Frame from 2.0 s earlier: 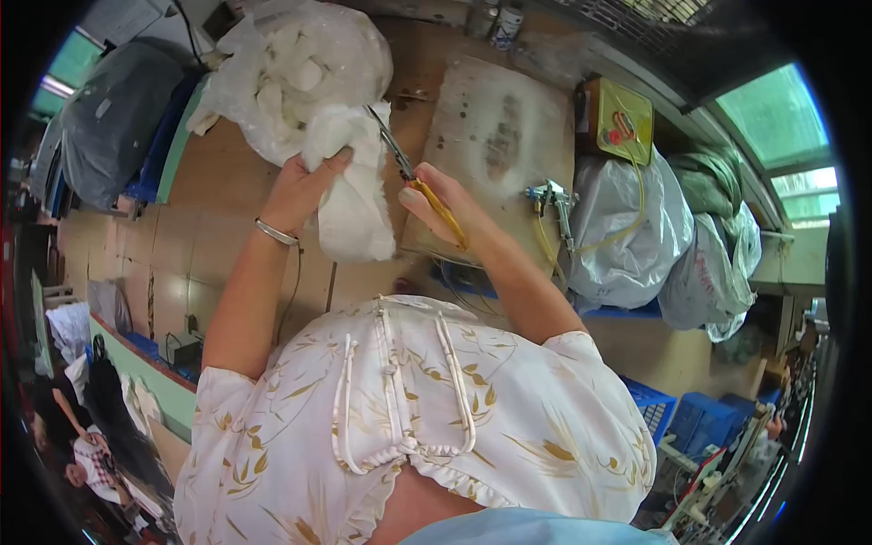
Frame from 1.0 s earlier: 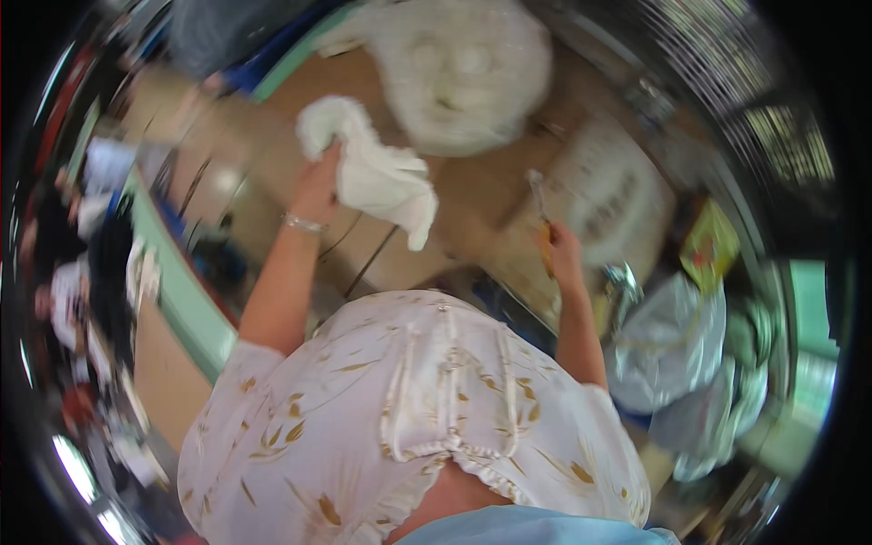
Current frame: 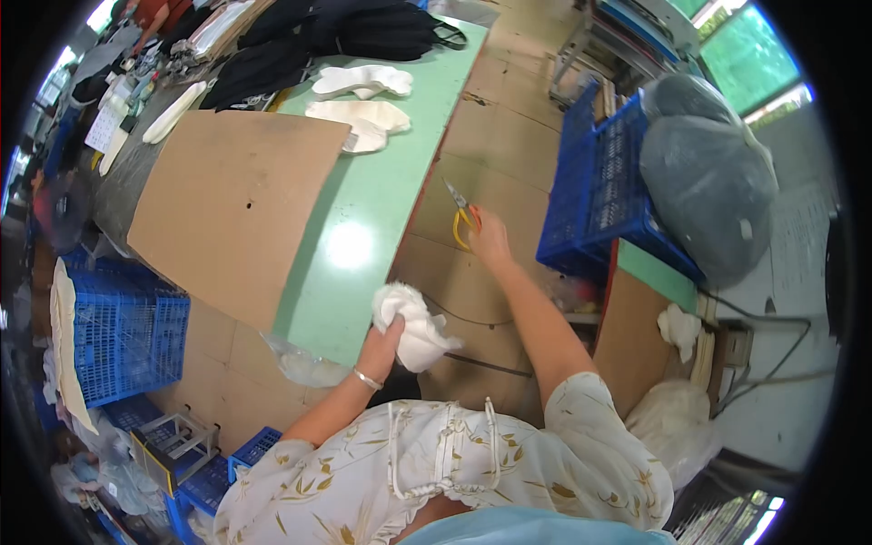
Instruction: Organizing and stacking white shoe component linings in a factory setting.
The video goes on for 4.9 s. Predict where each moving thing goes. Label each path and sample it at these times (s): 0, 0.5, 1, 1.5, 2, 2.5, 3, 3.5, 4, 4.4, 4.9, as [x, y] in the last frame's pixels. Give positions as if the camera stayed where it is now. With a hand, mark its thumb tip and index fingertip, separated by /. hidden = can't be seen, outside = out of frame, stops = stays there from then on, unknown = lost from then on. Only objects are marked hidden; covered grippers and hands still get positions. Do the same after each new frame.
scissors with yellow and orange handles: [463, 214] [377, 129] stops
small bunch of white fleece linings: [411, 327] [391, 325] [388, 311] [378, 313] [380, 313] [385, 310] [386, 313] [430, 234] [634, 438] outside outside
white insole-shaped lining: [360, 116] [360, 116] [360, 116] [360, 116] [371, 83] [339, 20] [376, 68] stops
left hand: [397, 317]/[405, 309] [380, 322]/[389, 318] [377, 311]/[387, 306] [368, 317]/[375, 304] [373, 315]/[381, 310] [377, 313]/[388, 310] [375, 315]/[387, 312] [416, 200]/[425, 202] [628, 435]/[651, 405] [570, 501]/[575, 495] [600, 520]/[603, 512]
right hand: [477, 229]/[476, 209] [387, 130]/[386, 128] [387, 140]/[381, 135] [375, 75]/[375, 71] [395, 60]/[402, 58] [345, 5]/[353, 3] [416, 84]/[404, 61] [450, 262]/[437, 248] [615, 461]/[622, 447] outside outside

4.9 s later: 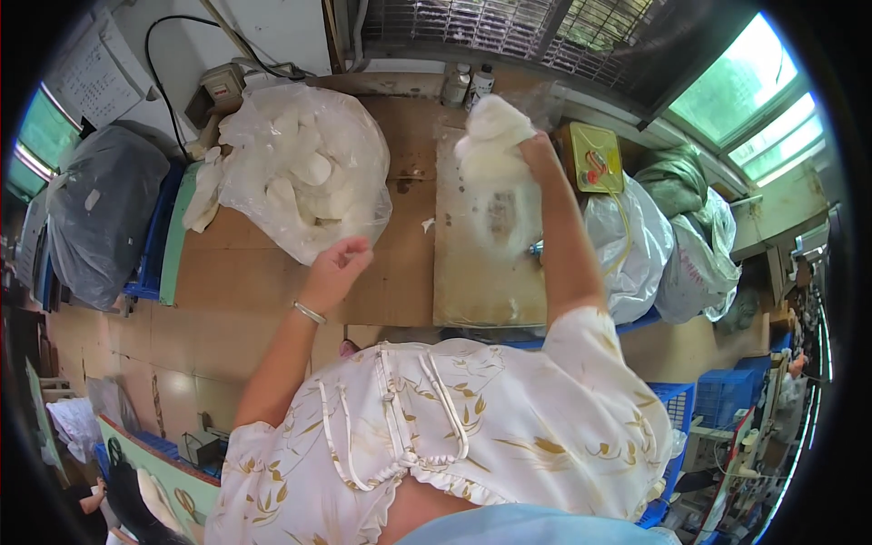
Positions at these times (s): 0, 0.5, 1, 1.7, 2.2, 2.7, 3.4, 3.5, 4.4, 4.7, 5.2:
small bunch of white fleece linings: [493, 140] [423, 216] [412, 239] [428, 202] [425, 182] [536, 156] [250, 79] [224, 88] [240, 210] [239, 218] [199, 207]
white insole-shaped lining: [204, 189] [204, 189] [204, 189] [204, 189] [204, 189] [204, 189] [204, 189] [204, 189] [208, 177] [198, 185] [171, 167]
left hand: [366, 256]/[366, 243] [403, 194]/[411, 189] [404, 200]/[418, 210] [413, 183]/[419, 179] [430, 191]/[435, 182] [450, 204]/[391, 125] [194, 243]/[189, 237] [191, 237]/[186, 232] [212, 199]/[213, 207] [194, 192]/[194, 191] [162, 163]/[169, 148]
right hand: [512, 134]/[508, 133] [420, 185]/[412, 177] [412, 208]/[396, 209] [465, 162]/[452, 158] [439, 180]/[447, 139] [529, 142]/[498, 139] [274, 16]/outside [241, 37]/[257, 15] [232, 180]/[250, 174] [235, 189]/[253, 178] [180, 159]/[202, 159]

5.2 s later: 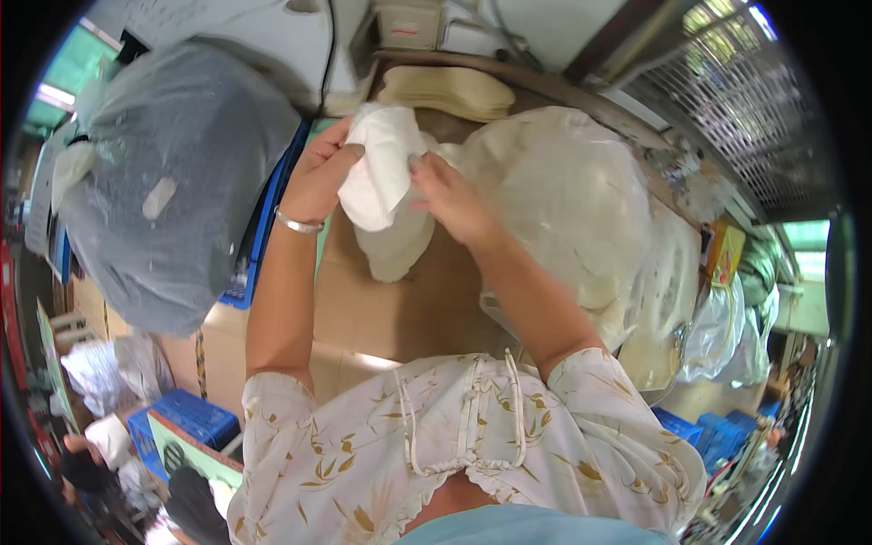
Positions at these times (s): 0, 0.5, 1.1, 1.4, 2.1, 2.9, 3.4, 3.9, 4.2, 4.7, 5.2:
small bunch of white fleece linings: [398, 243] [398, 243] [398, 243] [398, 243] [398, 243] [398, 243] [311, 206] [325, 192] stops
white insole-shaped lining: [379, 163] [646, 136] [697, 201] [721, 192] [456, 229] [397, 208] [348, 205] [346, 205] [346, 205] [346, 205] hidden
left hand: [359, 150]/[374, 123] [656, 132]/[672, 130] [709, 196]/[723, 175] [730, 204]/[744, 179] [430, 261]/[418, 233] [380, 198]/[367, 195] [313, 244]/[291, 235] [308, 330]/[323, 319] [295, 324]/[307, 318] [300, 323]/[310, 319] [336, 325]/[331, 325]
right hand: [413, 162]/[423, 155] [687, 188]/[679, 191] [763, 250]/[767, 229] [661, 247]/[654, 241] [489, 178]/[476, 167] [400, 196]/[399, 193] [365, 193]/[366, 186] [403, 213]/[407, 206] [390, 219]/[392, 211] [366, 189]/[373, 189] [352, 170]/[350, 169]

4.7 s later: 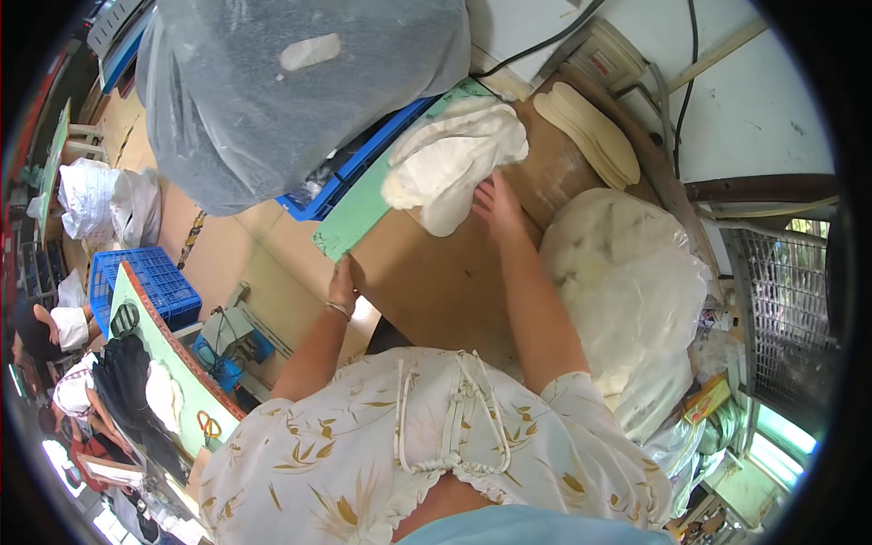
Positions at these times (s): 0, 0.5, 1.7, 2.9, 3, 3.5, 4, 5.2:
thick stack of white fleece linings: hidden hidden hidden hidden hidden [576, 401] [577, 392] [589, 382]
left hand: [341, 255]/[348, 255] [368, 273]/[363, 270] [403, 351]/[398, 335] [544, 363]/[542, 353] [560, 363]/[561, 352] [575, 400]/[582, 392] [574, 393]/[579, 383] [590, 380]/[593, 364]
right hand: [490, 173]/[488, 174] [479, 145]/[473, 141] [556, 432]/[548, 427] [587, 381]/[598, 358] [600, 349]/[617, 325] [642, 341]/[655, 326] [659, 320]/[660, 318] [608, 376]/[612, 355]

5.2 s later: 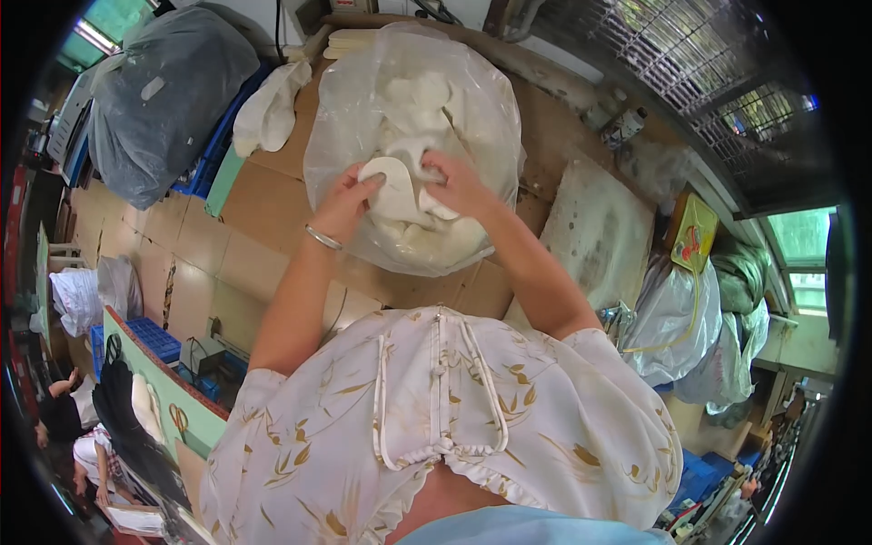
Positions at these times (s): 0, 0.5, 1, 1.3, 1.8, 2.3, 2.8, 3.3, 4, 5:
thick stack of white fleece linings: [392, 188] [396, 187] [364, 166] [403, 167] [393, 203] [401, 207] [410, 176] [410, 223] [433, 241] [430, 222]
left hand: [379, 179]/[384, 169] [374, 186]/[383, 171] [351, 156]/[344, 122] [392, 160]/[394, 141] [375, 204]/[370, 176] [381, 201]/[388, 181] [386, 164]/[388, 144] [390, 209]/[393, 192] [426, 227]/[432, 216] [421, 215]/[415, 167]
right hand: [433, 184]/[421, 162] [441, 211]/[422, 183] [511, 110]/[512, 101] [431, 130]/[413, 121] [434, 113]/[426, 94] [438, 102]/[425, 95] [434, 147]/[430, 148] [426, 124]/[432, 110] [520, 172]/[509, 155] [458, 221]/[452, 214]

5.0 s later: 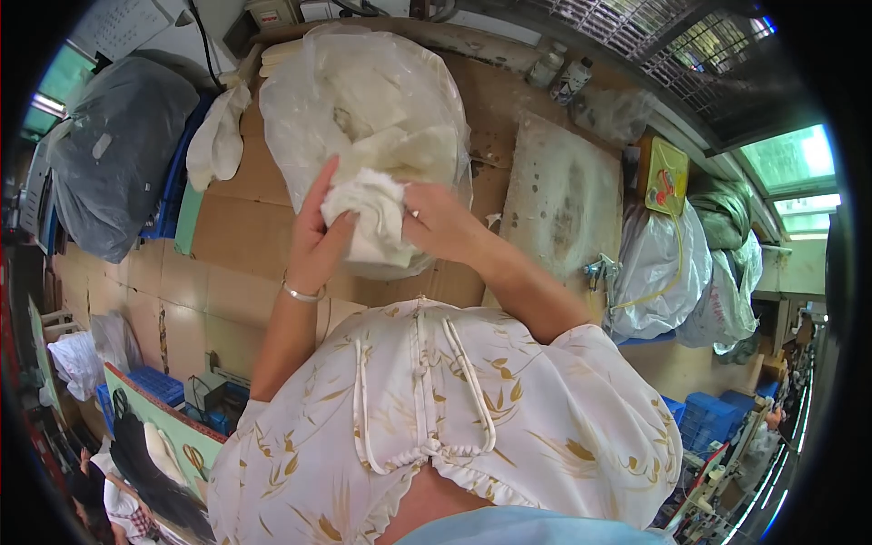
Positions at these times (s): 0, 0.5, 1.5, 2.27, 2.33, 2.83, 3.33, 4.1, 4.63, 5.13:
thick stack of white fleece linings: [371, 218] [361, 238] [360, 218] [325, 228] [327, 228] [325, 226] [327, 227] [381, 143] [401, 138] [679, 57]
left hand: [358, 213]/[345, 167] [335, 233]/[331, 215] [324, 208]/[323, 171] [271, 236]/[274, 199] [273, 234]/[277, 198] [281, 232]/[284, 196] [289, 230]/[294, 198] [342, 115]/[348, 93] [391, 96]/[371, 55] [346, 148]/[334, 111]
right hand: [400, 211]/[393, 206] [385, 198]/[392, 194] [382, 178]/[359, 170] [394, 163]/[391, 136] [398, 161]/[396, 142] [421, 134]/[430, 135] [379, 156]/[364, 133] [419, 110]/[407, 114] [387, 129]/[394, 90] [626, 62]/[631, 35]

